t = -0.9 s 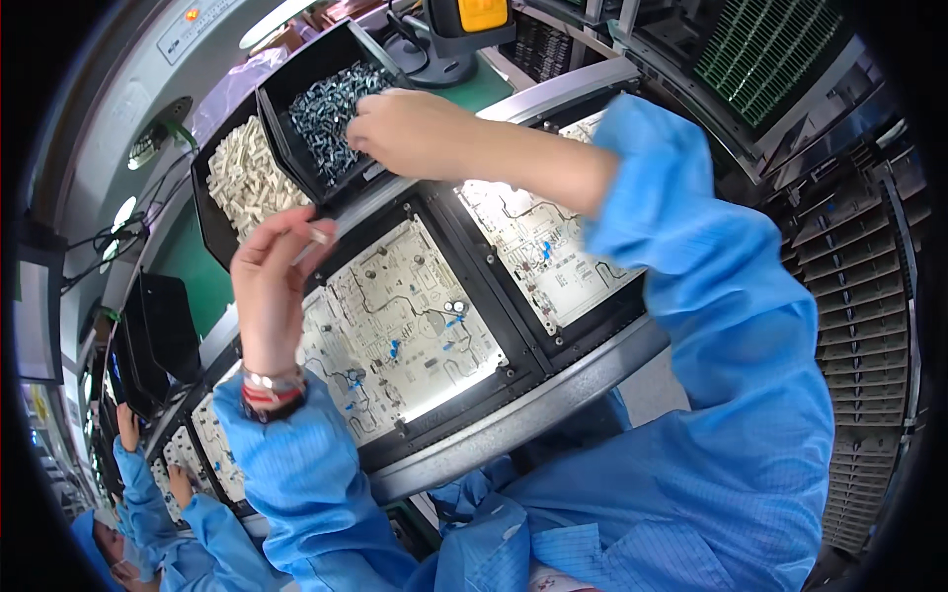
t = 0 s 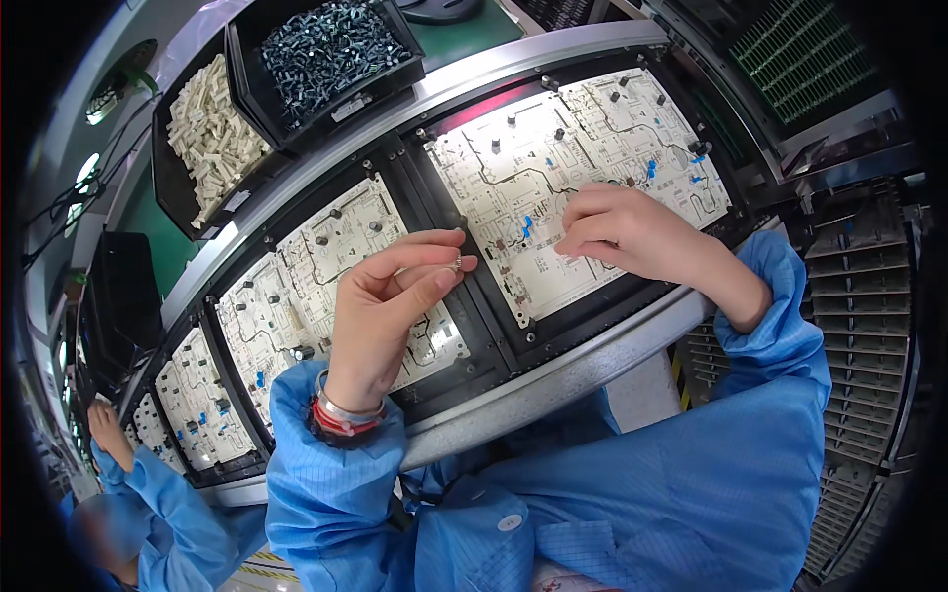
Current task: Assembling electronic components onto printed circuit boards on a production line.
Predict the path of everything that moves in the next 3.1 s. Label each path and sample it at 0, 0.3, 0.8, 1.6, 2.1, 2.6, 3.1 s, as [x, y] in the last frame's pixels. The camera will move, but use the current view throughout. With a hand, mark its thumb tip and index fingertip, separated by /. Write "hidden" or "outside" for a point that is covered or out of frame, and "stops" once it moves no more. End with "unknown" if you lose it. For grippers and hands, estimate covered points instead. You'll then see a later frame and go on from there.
small white plastic connector: [453, 266] [466, 257] [553, 162] hidden hidden hidden hidden
small black capacitor: hidden hidden hidden hidden hidden [618, 120] [636, 203]
left hand: [449, 280]/[454, 250] [466, 279]/[470, 249] [567, 179]/[562, 158] [499, 193]/[504, 181] [465, 216]/[485, 191] [219, 185]/[222, 168] [215, 179]/[213, 171]
right hand: [574, 258]/[569, 251] [588, 220]/[566, 206] [613, 72]/[596, 64] [293, 113]/[288, 107] [312, 87]/[306, 81] [620, 130]/[610, 116] [649, 211]/[648, 204]

